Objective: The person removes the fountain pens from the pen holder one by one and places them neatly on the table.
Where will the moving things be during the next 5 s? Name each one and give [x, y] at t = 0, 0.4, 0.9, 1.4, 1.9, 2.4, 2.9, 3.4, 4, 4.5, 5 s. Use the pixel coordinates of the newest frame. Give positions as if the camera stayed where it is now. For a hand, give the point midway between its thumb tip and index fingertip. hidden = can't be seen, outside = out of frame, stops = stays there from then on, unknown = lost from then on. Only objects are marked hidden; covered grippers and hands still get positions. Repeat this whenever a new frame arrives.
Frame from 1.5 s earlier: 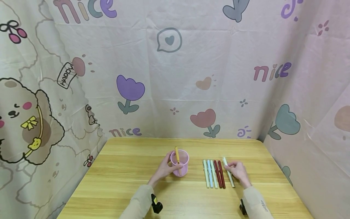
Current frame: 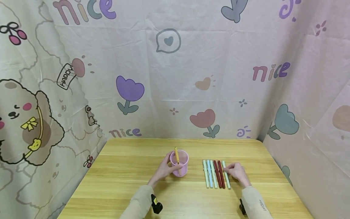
right hand: [223, 172] [223, 172] [223, 172] [223, 173] [223, 172] [222, 166] [213, 161] [199, 158] [184, 154] [176, 153] [173, 154]

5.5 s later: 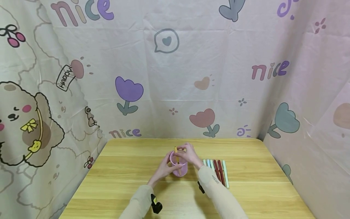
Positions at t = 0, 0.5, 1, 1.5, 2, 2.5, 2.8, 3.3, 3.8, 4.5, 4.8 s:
yellow fountain pen: [178, 161] [181, 159] [182, 156] [186, 152] [189, 150] [199, 148] [208, 149] [219, 156] [227, 161] [232, 169] [233, 171]
right hand: [172, 153] [174, 152] [178, 151] [184, 146] [187, 143] [198, 140] [206, 142] [216, 149] [226, 153] [229, 163] [230, 165]

